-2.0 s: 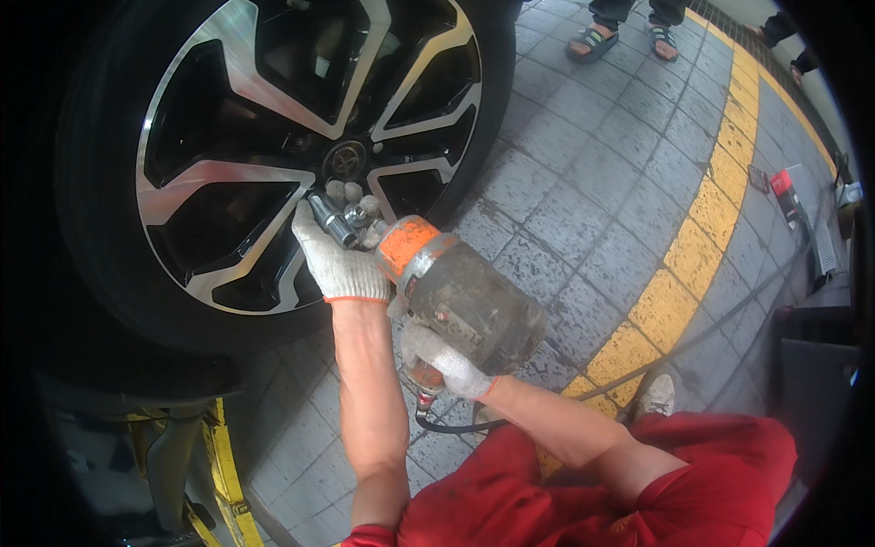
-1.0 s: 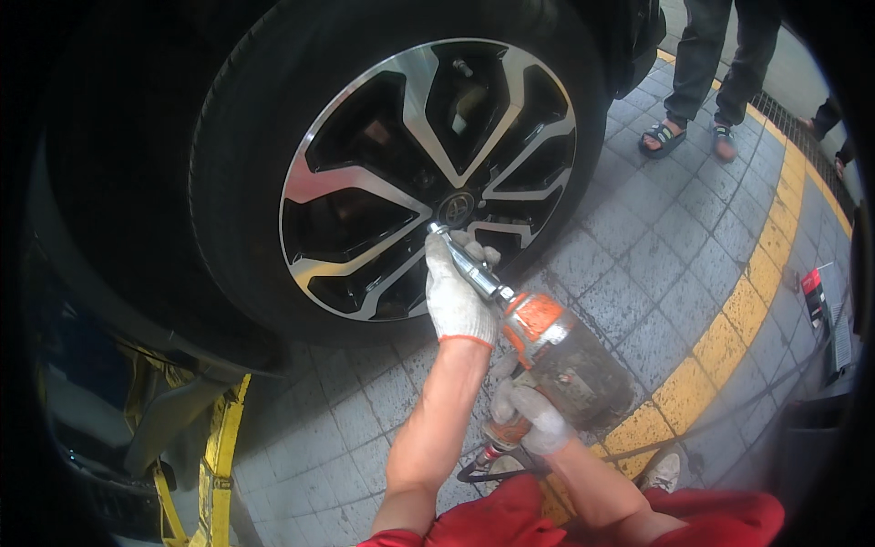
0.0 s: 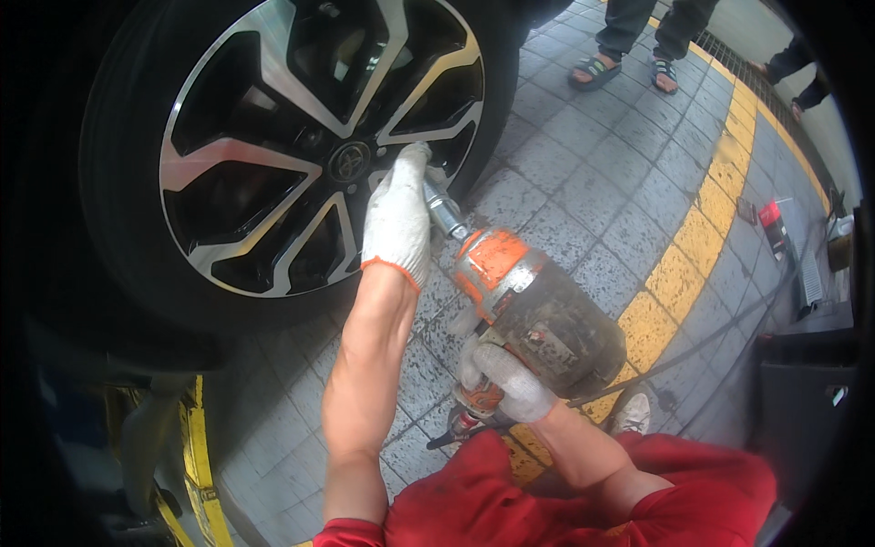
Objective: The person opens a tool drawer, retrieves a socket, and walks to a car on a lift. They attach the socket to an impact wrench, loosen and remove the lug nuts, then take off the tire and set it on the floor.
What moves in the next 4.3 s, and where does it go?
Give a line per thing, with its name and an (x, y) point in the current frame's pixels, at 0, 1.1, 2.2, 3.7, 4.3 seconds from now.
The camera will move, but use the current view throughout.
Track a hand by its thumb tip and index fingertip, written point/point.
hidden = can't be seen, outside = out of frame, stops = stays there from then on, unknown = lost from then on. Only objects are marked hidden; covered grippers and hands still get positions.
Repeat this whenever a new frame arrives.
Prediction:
orange and black impact wrench: (536, 312) (563, 301) (465, 233) (467, 244) (490, 261)
long chrome socket: (443, 212) (454, 194) (404, 168) (401, 169) (410, 180)
left hand: (418, 147)/(435, 176) (425, 224)/(406, 193) (388, 152)/(416, 165) (376, 151)/(413, 163) (382, 153)/(408, 152)
right hand: (473, 353)/(469, 360) (508, 349)/(480, 316) (411, 267)/(409, 259) (420, 273)/(413, 279) (444, 292)/(439, 298)

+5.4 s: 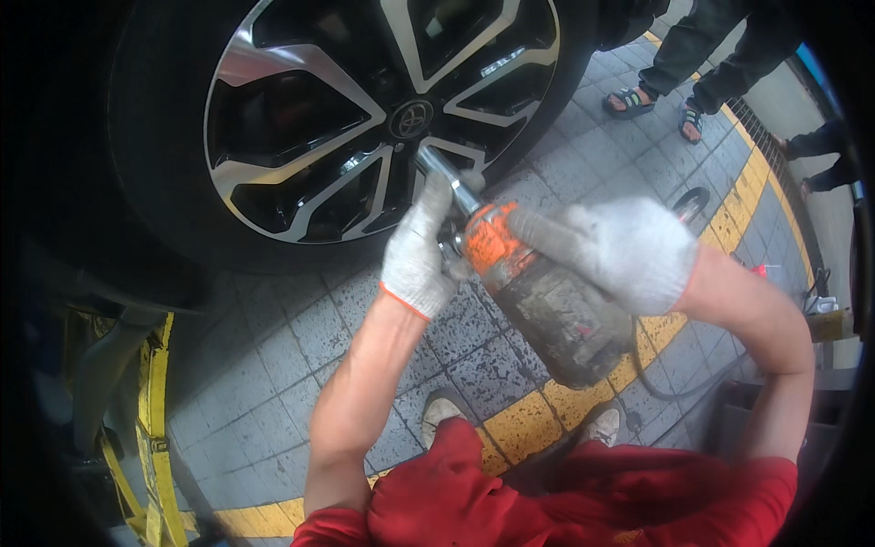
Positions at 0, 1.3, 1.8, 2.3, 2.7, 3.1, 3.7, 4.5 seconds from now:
orange and black impact wrench: (547, 298) (423, 242) (414, 242) (402, 259) (402, 258) (408, 273) (440, 289) (582, 315)
long chrome socket: (447, 178) (388, 166) (381, 164) (377, 169) (372, 169) (382, 175) (394, 192) (452, 215)
bunch of chrome lug nuts: (453, 242) hidden hidden hidden hidden hidden (375, 203) (437, 221)
left hand: (427, 168)/(470, 184) (375, 147)/(399, 174) (351, 150)/(376, 152) (346, 151)/(371, 158) (335, 157)/(364, 164) (356, 155)/(379, 157) (367, 161)/(382, 160) (440, 175)/(453, 177)
right hand: (582, 276)/(516, 213) (435, 261)/(439, 216) (436, 258)/(438, 225) (427, 266)/(433, 236) (423, 266)/(429, 232) (422, 277)/(424, 229) (461, 274)/(452, 243) (603, 301)/(590, 277)

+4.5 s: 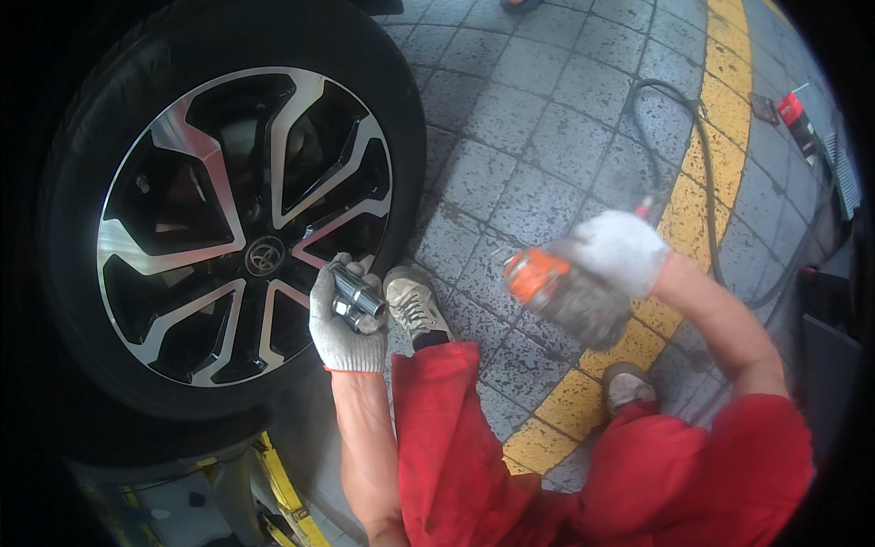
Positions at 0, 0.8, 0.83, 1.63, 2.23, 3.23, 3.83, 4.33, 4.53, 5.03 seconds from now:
orange and black impact wrench: (569, 295) (666, 239) stops
long chrome socket: (358, 293) (402, 359) (403, 365) (387, 387) outside outside outside outside outside hidden
bunch of chrome lug nuts: (346, 309) (380, 369) (380, 376) (372, 401) outside outside outside outside outside hidden
car tire on alloy wheel: (264, 256) (264, 256) (264, 256) (267, 256) (311, 243) (466, 388) (406, 458) (345, 480) (342, 492) (376, 506)
left hand: (323, 271)/(339, 257) (362, 327)/(381, 304) (362, 334)/(382, 310) (342, 366)/(354, 340) outside outside outside outside outside outside
right hand: (589, 268)/(558, 248) (427, 61)/outside (370, 38)/outside (125, 244)/(167, 203) (232, 239)/(272, 259) (555, 504)/(530, 440) outside outside outside outside

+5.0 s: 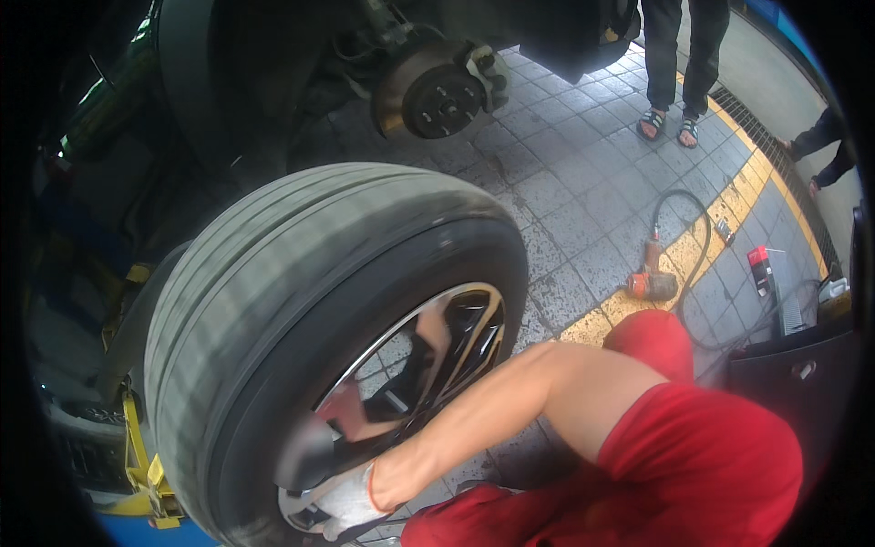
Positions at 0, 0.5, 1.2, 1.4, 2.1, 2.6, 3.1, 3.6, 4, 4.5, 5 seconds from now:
long chrome socket: hidden hidden hidden outside (404, 545) outside (397, 520) (385, 412) (373, 435) (322, 381) (331, 363)
bunch of chrome lug nuts: hidden hidden hidden outside (411, 540) outside (396, 524) (374, 489) (360, 476) (344, 460) (314, 442)
car tire on alloy wheel: (355, 362) (333, 441) (306, 458) (306, 449) (326, 428) (317, 444) stops
left hand: (312, 516)/(301, 514) outside/(367, 538) outside outside outside/(399, 546) outside (379, 535)/(373, 524) (361, 485)/(361, 479) (352, 481)/(360, 484) (323, 448)/(328, 445) (322, 442)/(319, 439)
right hand: (325, 534)/(319, 519) outside outside/(326, 536) outside/(325, 524) (329, 525)/(333, 493) (328, 518)/(329, 503) (399, 528)/(382, 516) (388, 428)/(373, 402) (385, 445)/(373, 420) (331, 385)/(328, 381) (336, 374)/(326, 357)

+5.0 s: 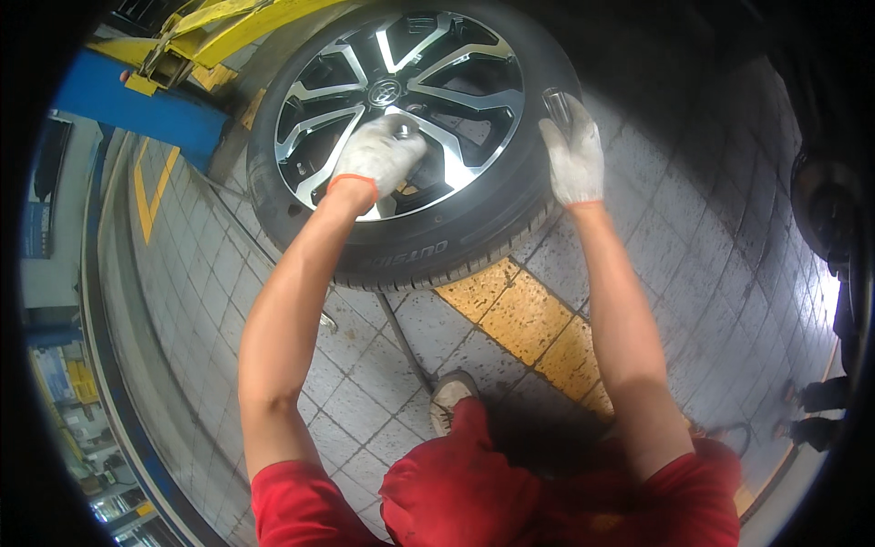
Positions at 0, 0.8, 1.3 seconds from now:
left hand: (416, 143)/(409, 136) (427, 153)/(410, 149) (311, 280)/(295, 277)

